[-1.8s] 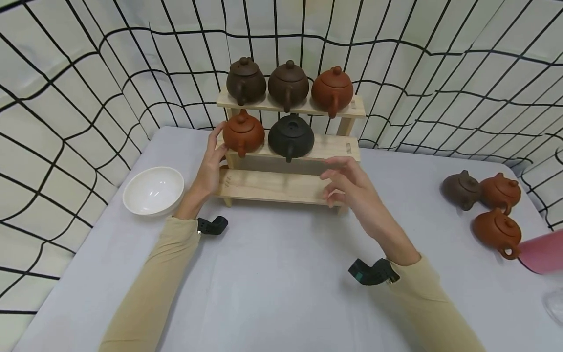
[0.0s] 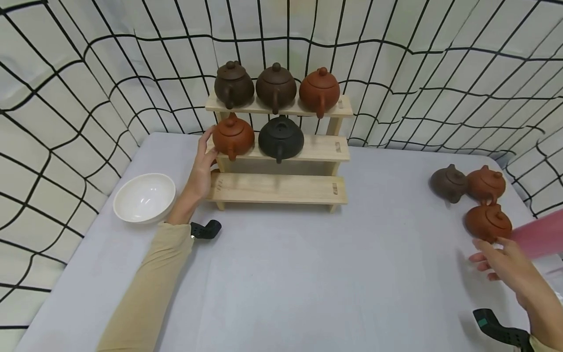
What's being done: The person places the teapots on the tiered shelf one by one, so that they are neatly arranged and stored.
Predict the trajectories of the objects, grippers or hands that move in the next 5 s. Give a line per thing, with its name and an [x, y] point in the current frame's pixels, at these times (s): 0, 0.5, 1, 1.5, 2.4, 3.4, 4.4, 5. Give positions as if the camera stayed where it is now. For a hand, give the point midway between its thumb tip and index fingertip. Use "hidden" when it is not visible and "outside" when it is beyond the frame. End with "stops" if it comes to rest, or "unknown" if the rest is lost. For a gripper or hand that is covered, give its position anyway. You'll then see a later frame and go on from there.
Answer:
squat red-brown clay teapot: [488, 222] [490, 225] [484, 227] [431, 203] [331, 141] [324, 140] stops
right hand: [468, 238] [455, 225] [454, 219] [402, 213] [319, 167] [312, 159] [315, 158] [383, 164]

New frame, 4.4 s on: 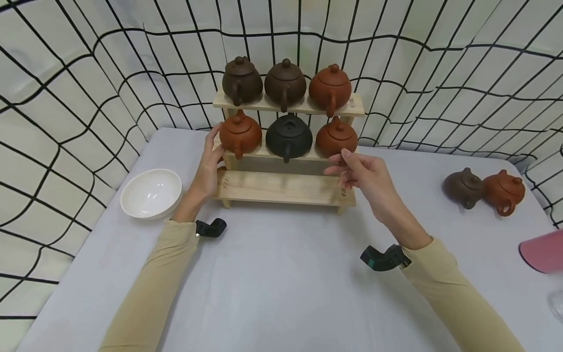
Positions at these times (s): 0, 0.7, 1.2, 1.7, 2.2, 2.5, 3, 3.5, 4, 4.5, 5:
dark brown clay teapot: [463, 187] [463, 187] [463, 187] [463, 187] [458, 186] [441, 175] [381, 154] [266, 197] [249, 183] [243, 181] [241, 181]
right hand: [324, 158] [394, 166] unknown

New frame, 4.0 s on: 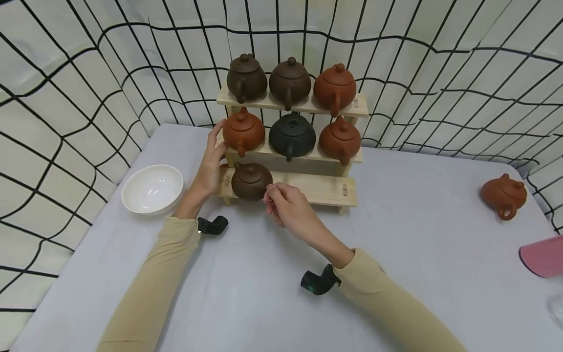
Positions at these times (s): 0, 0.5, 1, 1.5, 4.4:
right hand: [256, 195] [236, 201] [222, 202] [228, 208] unknown

